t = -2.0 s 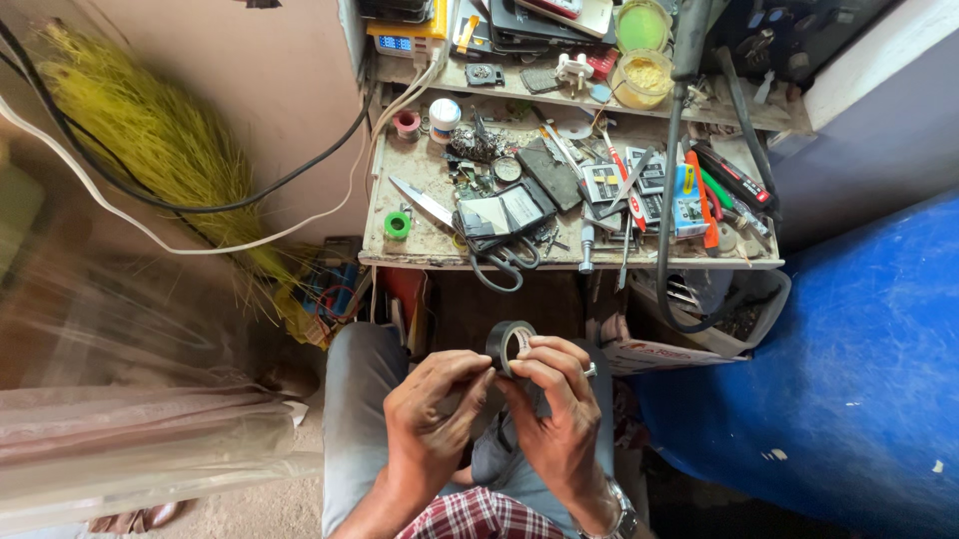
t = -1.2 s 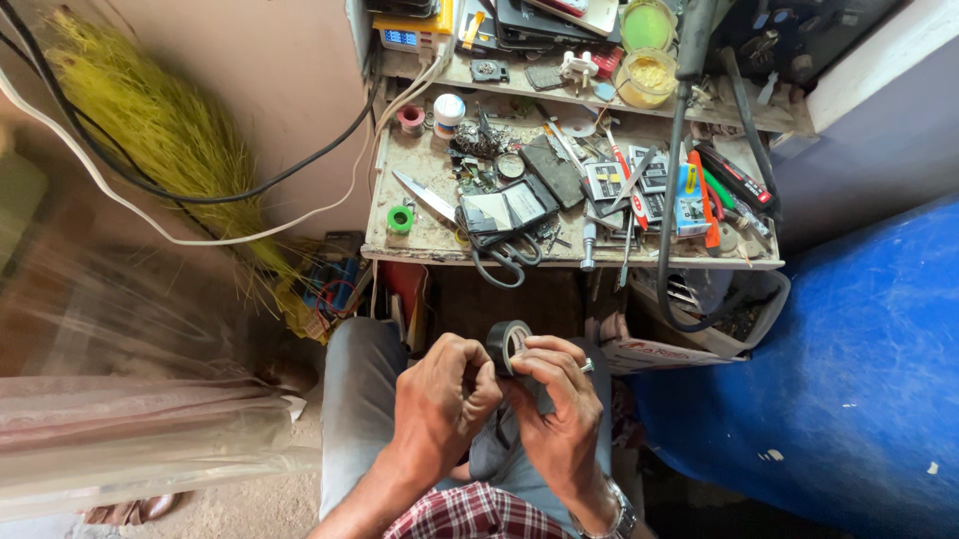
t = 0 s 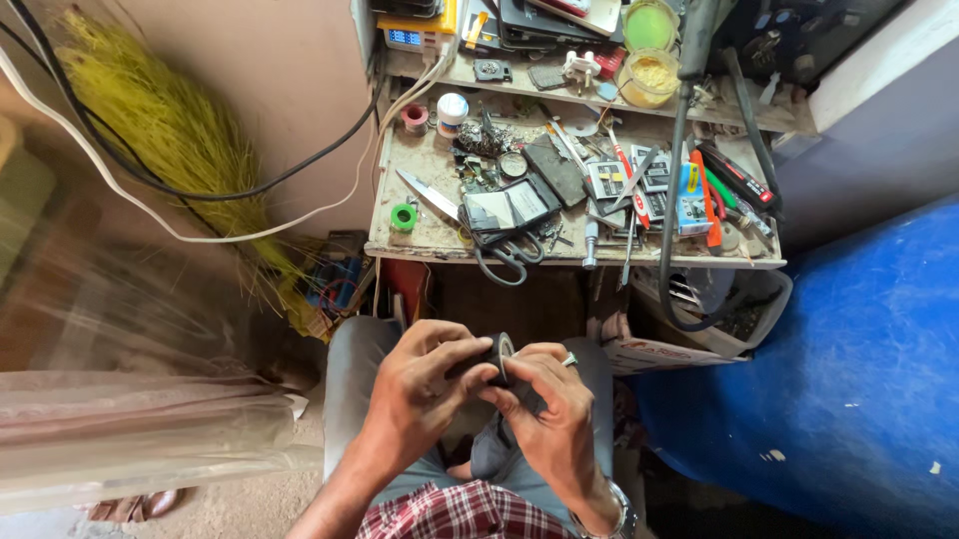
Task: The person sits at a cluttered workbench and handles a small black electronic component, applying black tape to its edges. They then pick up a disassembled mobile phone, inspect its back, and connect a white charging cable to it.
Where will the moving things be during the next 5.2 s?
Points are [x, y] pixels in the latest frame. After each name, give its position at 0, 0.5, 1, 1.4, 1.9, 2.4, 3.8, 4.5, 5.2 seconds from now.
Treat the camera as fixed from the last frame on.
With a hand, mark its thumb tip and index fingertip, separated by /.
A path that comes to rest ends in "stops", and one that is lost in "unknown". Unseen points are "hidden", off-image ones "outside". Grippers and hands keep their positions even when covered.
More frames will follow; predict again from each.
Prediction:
black tape roll: [498, 359] [475, 364] [465, 380] [482, 390] [469, 378] [463, 371] [474, 391] stops
grey-handled scissors: [485, 243] [485, 243] [485, 243] [485, 243] [484, 254] [469, 235] [556, 392] [540, 381] [539, 381]
left hand: [489, 374]/[484, 339] [470, 336]/[462, 331] [470, 334]/[468, 330] [458, 341]/[460, 350] [458, 356]/[448, 371] [452, 359]/[443, 370] [471, 350]/[469, 346] [472, 352]/[470, 346] [451, 328]/[456, 317]
right hand: [480, 391]/[500, 359] [470, 390]/[479, 356] [477, 392]/[484, 367] [473, 396]/[482, 372] [526, 270]/[531, 252] [513, 259]/[522, 238] [587, 427]/[574, 376] [560, 402]/[547, 361] [566, 405]/[553, 361]

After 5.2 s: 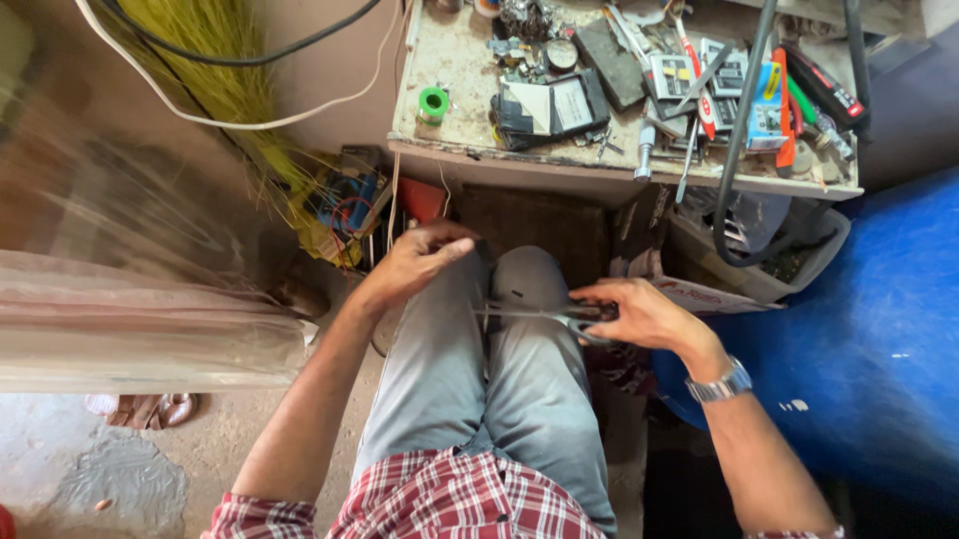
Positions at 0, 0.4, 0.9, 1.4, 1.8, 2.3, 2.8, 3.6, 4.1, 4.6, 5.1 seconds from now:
black tape roll: [487, 317] [481, 309] [489, 296] [467, 78] [470, 62] [447, 49] stops
grey-handled scissors: [557, 313] [618, 289] [760, 138] [744, 86] [741, 78] stops
piece of black tape: [484, 252] [484, 203] [484, 119] outside outside hidden hidden [444, 279] [498, 252] [524, 243] [613, 225]
left hand: [466, 246]/[472, 239] [489, 330]/[460, 256] [492, 316]/[468, 247] [423, 126]/[457, 3] [456, 81]/outside [429, 106]/outside [420, 261]/[377, 179] [438, 313]/[423, 267] [478, 237]/[491, 236] [508, 194]/[515, 204] [532, 129]/[517, 96]
right hand: [584, 340]/[573, 294] [649, 335]/[639, 290] [760, 153]/[779, 149] [743, 105]/[768, 103] [538, 294]/[543, 283] [522, 295]/[526, 292] [614, 233]/[616, 234] [668, 90]/[682, 98] [558, 211]/[554, 203] [529, 250]/[527, 255] [627, 235]/[620, 236]

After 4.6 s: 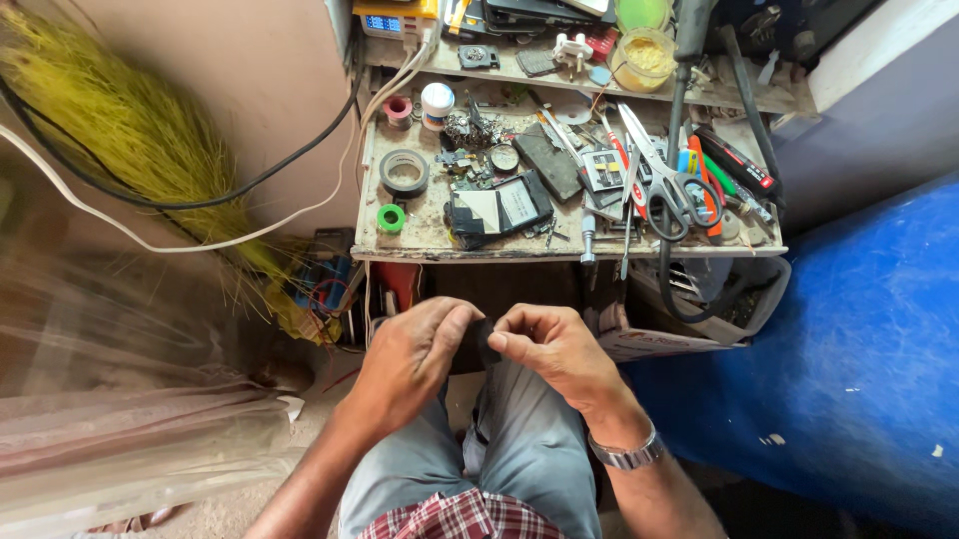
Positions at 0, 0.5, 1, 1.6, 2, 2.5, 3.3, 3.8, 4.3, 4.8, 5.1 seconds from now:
piece of black tape: [487, 340] [567, 311] [570, 284] [522, 305] [518, 306] [516, 307] stops
phone battery: [475, 211] [489, 212] [496, 231] [487, 304] stops
left hand: [464, 307]/[474, 309] [485, 227]/[468, 199] [500, 226]/[492, 228] [498, 289]/[512, 289] [500, 293]/[512, 296] [500, 294]/[511, 295] [500, 292]/[504, 299] [499, 295]/[507, 298] [500, 297]/[508, 300] [502, 292]/[504, 298] [499, 290]/[500, 291]
right hand: [495, 340]/[494, 343] [580, 320]/[575, 319] [581, 289]/[575, 284] [533, 308]/[527, 307] [531, 309]/[524, 304] [528, 308]/[520, 303] [524, 307]/[519, 304] stops

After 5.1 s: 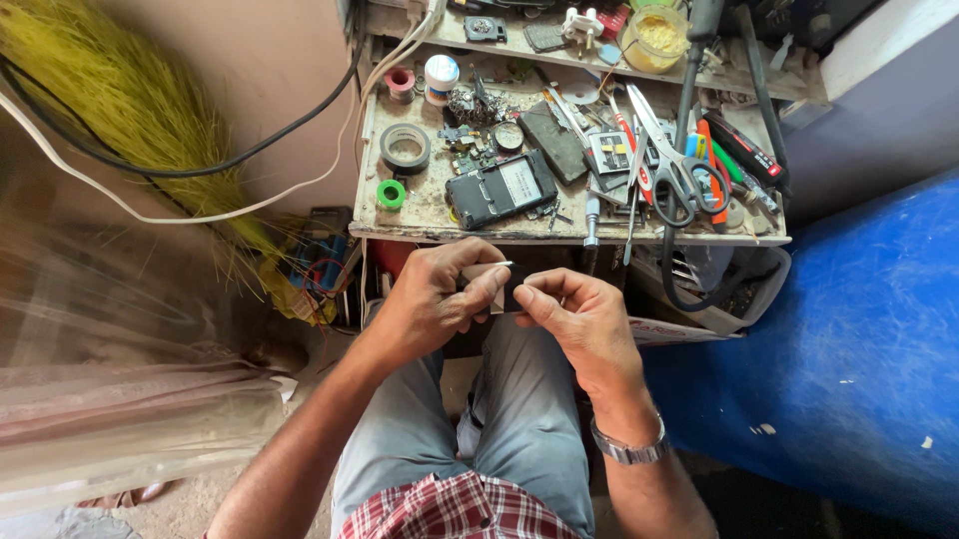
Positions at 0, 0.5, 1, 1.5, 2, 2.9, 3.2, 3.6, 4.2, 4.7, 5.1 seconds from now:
piece of black tape: [512, 292] [499, 289] [496, 298] [496, 324] [509, 327] [523, 335] hidden hidden hidden hidden [518, 313]
phone battery: [489, 287] [482, 281] [483, 295] [493, 325] [504, 328] [510, 320] [498, 315] [496, 321] [513, 338] [527, 332] [517, 336]
left hand: [504, 272]/[504, 274] [493, 269]/[493, 267] [485, 302]/[486, 284] [488, 336]/[492, 313] [492, 343]/[495, 316] [506, 342]/[509, 337] [515, 362]/[514, 353] [511, 387]/[518, 363] [486, 359]/[490, 354] [505, 366]/[521, 345] [507, 362]/[497, 344]
right hand: [525, 294]/[520, 285] [507, 296]/[498, 291] [505, 314]/[503, 298] [516, 335]/[517, 309] [526, 332]/[525, 308] [535, 345]/[538, 331] [540, 348]/[545, 337] [545, 347]/[550, 339] [525, 355]/[536, 337] [538, 339]/[544, 329] [529, 349]/[541, 335]

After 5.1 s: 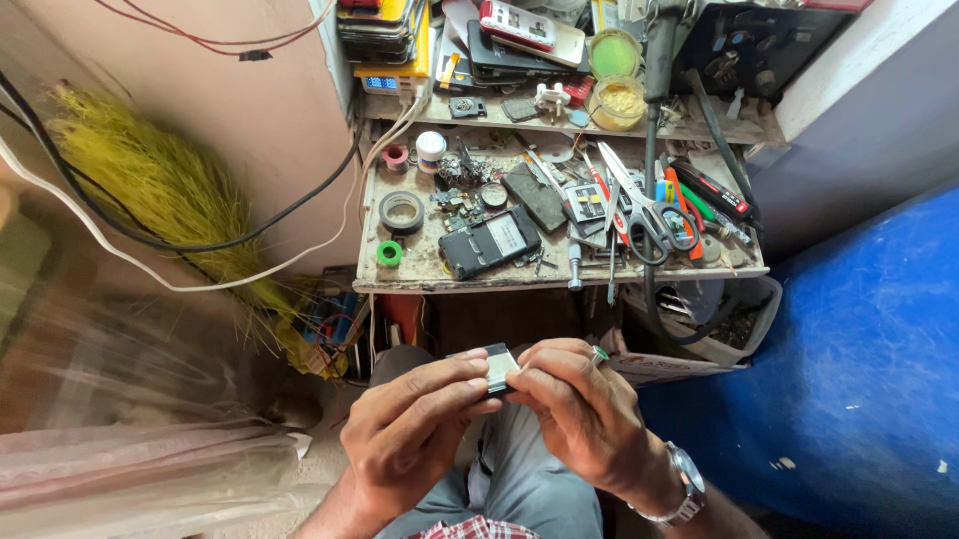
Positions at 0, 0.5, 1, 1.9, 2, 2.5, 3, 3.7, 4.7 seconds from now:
piece of black tape: [496, 350] [492, 383] [496, 376] [487, 374] [482, 377] [483, 375] [484, 373] [487, 390] hidden
phone battery: [496, 371] [487, 386] [490, 381] [482, 391] [481, 392] [488, 385] [482, 391] [479, 394] [500, 415]
left hand: [488, 395]/[475, 378] [480, 398]/[475, 377] [484, 390]/[480, 379] [457, 389]/[455, 371] [463, 403]/[449, 354] [481, 391]/[480, 371] [459, 395]/[452, 343] [470, 409]/[463, 384] [504, 433]/[495, 418]
right hand: [510, 384]/[515, 369] [509, 393]/[513, 363] [508, 396]/[512, 348] [504, 392]/[500, 379] [503, 394]/[500, 381] [484, 400]/[493, 384] [499, 393]/[491, 381] [498, 394]/[501, 383] [504, 409]/[501, 400]

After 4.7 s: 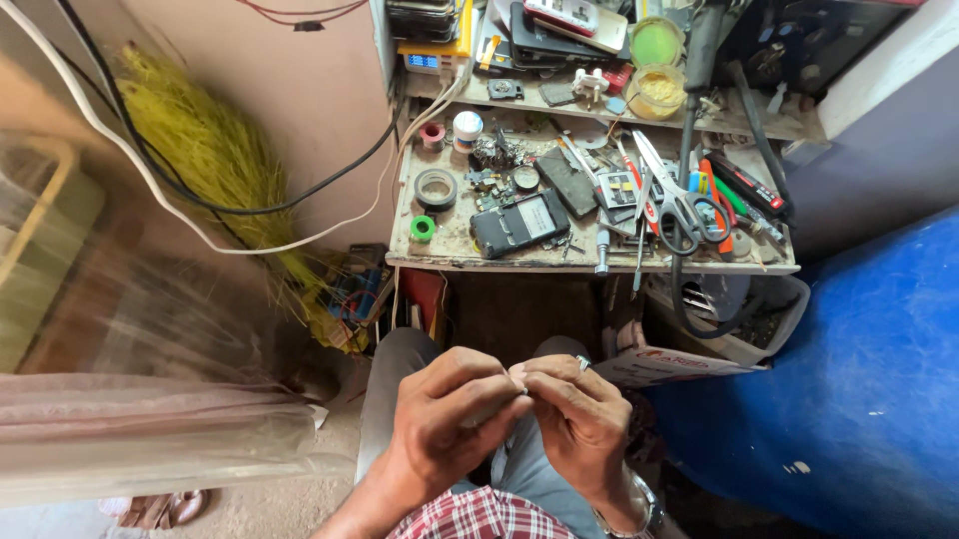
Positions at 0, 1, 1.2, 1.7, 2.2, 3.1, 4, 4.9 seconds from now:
piece of black tape: hidden hidden hidden [503, 358] [535, 360] hidden [479, 313] [476, 334]
phone battery: [520, 386] [519, 396] [516, 383] [502, 371] [547, 346] [617, 337] [472, 334] [465, 356]
black disassembled mobile phone: [520, 223] [520, 223] [520, 223] [520, 223] [520, 223] [526, 187] [466, 324] [465, 341]
left hand: [524, 403]/[517, 387] [501, 430]/[496, 405] [497, 423]/[482, 363] [494, 379]/[494, 359] [492, 330]/[485, 289] [528, 231]/[493, 161] [443, 324]/[471, 280] [452, 357]/[462, 305]
right hand: [524, 383]/[522, 373] [533, 389]/[531, 380] [534, 387]/[531, 370] [524, 367]/[512, 352] [572, 349]/[556, 336] [629, 347]/[616, 326] [485, 367]/[472, 348] [477, 396]/[468, 361]

